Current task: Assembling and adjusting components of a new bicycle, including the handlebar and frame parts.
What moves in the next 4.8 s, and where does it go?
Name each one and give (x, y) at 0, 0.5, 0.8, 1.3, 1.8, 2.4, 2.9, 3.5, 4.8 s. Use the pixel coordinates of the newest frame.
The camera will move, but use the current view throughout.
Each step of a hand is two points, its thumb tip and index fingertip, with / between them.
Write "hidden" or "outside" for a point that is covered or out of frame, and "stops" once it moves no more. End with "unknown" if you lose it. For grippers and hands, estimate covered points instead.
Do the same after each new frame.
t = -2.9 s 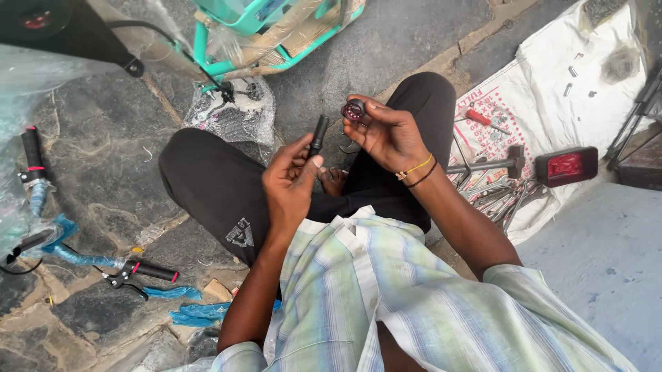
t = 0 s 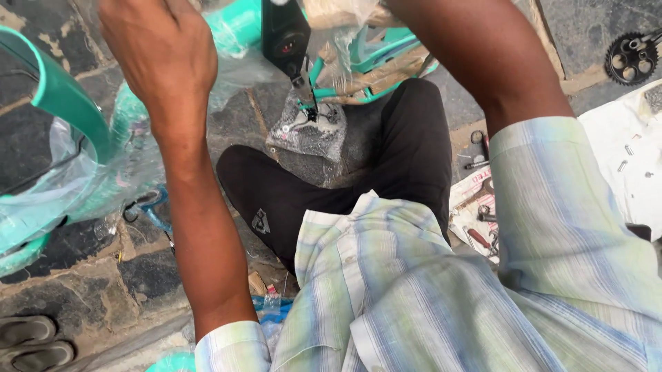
turquoise bicycle frame: (236, 36) (238, 31) (245, 27) (313, 107) (356, 165) (360, 172) (358, 174) (361, 185) (357, 184)
black axle spindle: hidden hidden hidden (372, 127) (399, 156) (395, 137) (391, 120) hidden hidden
black bearing cup: hidden hidden hidden (328, 59) (383, 120) (388, 130) (393, 139) hidden hidden
left hand: outside outside/(167, 1) outside/(174, 11) (274, 86)/(265, 57) (343, 157)/(330, 122) (351, 171)/(346, 144) (361, 181)/(359, 153) (376, 208)/(376, 172) (384, 210)/(381, 171)

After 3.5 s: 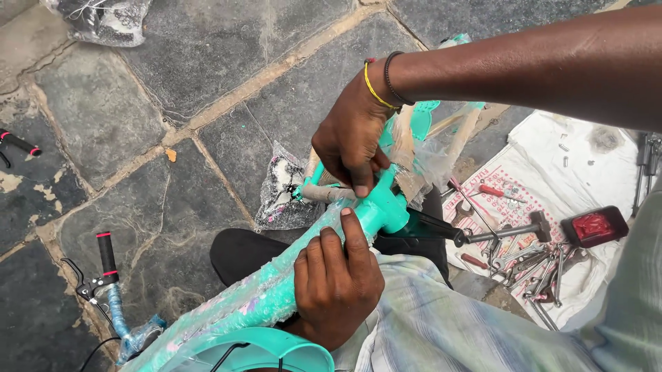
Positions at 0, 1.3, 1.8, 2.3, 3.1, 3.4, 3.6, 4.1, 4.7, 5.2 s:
right hand: (366, 199)/(368, 192) (361, 204)/(366, 197) (377, 193)/(363, 192) (377, 195)/(366, 188) (361, 197)/(365, 183) (359, 199)/(379, 179) (376, 194)/(364, 197) (374, 196)/(369, 190) (368, 200)/(376, 186) (350, 200)/(394, 169)

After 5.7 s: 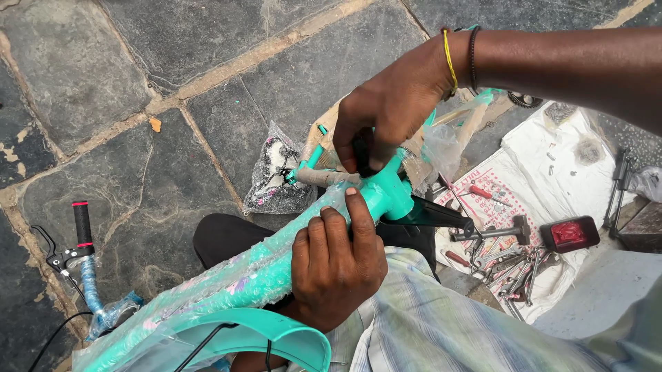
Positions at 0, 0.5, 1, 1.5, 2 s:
turquoise bicycle frame: (333, 207) (333, 207) (326, 205) (298, 159) (250, 120)
black axle spindle: (363, 150) (382, 186) (398, 216) (361, 174) (317, 131)
black bearing cup: (368, 168) (364, 164) (361, 160) (314, 116) (265, 70)
left hand: (357, 223)/(347, 188) (356, 220)/(342, 184) (346, 212)/(330, 177) (293, 162)/(271, 133) (241, 118)/(223, 91)
right hand: (355, 185)/(370, 167) (353, 187)/(377, 166) (336, 177)/(379, 146) (292, 134)/(324, 119) (251, 86)/(244, 72)

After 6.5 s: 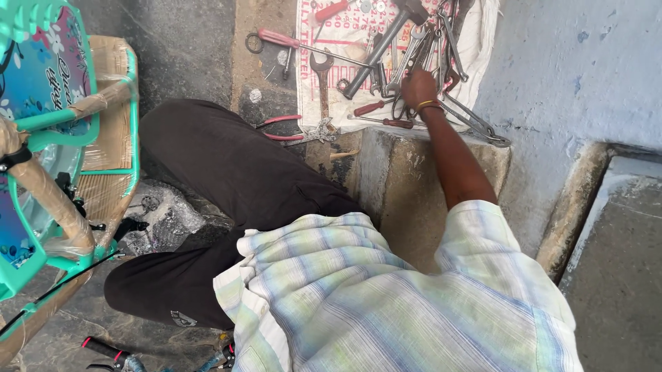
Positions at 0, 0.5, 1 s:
bunch of long steel wrenches: (471, 120) (459, 104) (416, 114)
right hand: (405, 80)/(413, 78) (467, 124)/(485, 115) (423, 143)/(440, 141)

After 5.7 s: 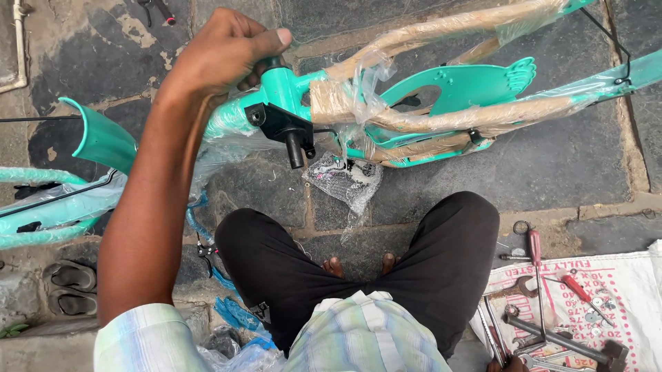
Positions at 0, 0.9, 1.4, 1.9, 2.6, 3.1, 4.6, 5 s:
turquoise bicycle frame: (243, 112) (237, 104) (227, 106) (212, 110) stops
black axle spindle: (295, 150) (293, 141) hidden hidden hidden hidden (284, 127) (284, 127)
black bearing cup: (273, 66) hidden hidden hidden hidden hidden (299, 43) hidden
bunch of long steel wrenches: (491, 331) (494, 323) hidden hidden hidden hidden (434, 282) (434, 282)
maroon cloth rag: hidden hidden hidden (380, 256) (285, 282) (421, 206) outside outside
left hand: (287, 39)/(270, 69) (278, 32)/(273, 55) unknown
right hand: (502, 352)/(508, 356) (494, 349)/(507, 347) (482, 318)/(491, 319) (477, 268)/(488, 264) (501, 232)/(515, 233) (416, 236)/(421, 191) outside outside

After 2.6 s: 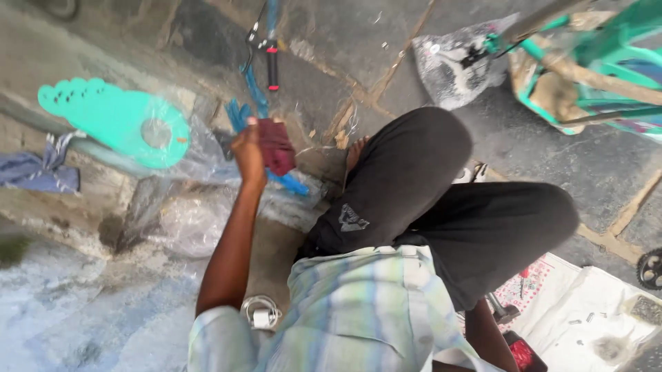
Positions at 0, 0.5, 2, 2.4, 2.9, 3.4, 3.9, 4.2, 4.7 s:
maroon cloth rag: (274, 146) (535, 139) outside outside outside (545, 3) (544, 3) outside (503, 55)
left hand: (254, 120)/(265, 123) (517, 148)/(521, 114) outside outside outside (522, 9)/outside (522, 2)/outside outside (499, 84)/(516, 65)
right hand: (457, 215)/(461, 221) (552, 154)/(591, 120) outside outside outside (594, 28)/(606, 6) (576, 42)/(594, 9) (551, 56)/(551, 39) (552, 60)/(529, 50)

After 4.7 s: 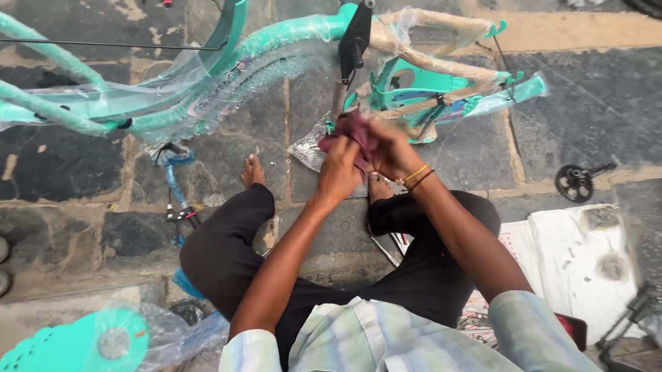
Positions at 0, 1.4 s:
maroon cloth rag: (352, 137) (436, 111)
left hand: (353, 156)/(354, 142) (379, 66)/(381, 86)
right hand: (373, 129)/(359, 130) (456, 98)/(450, 98)

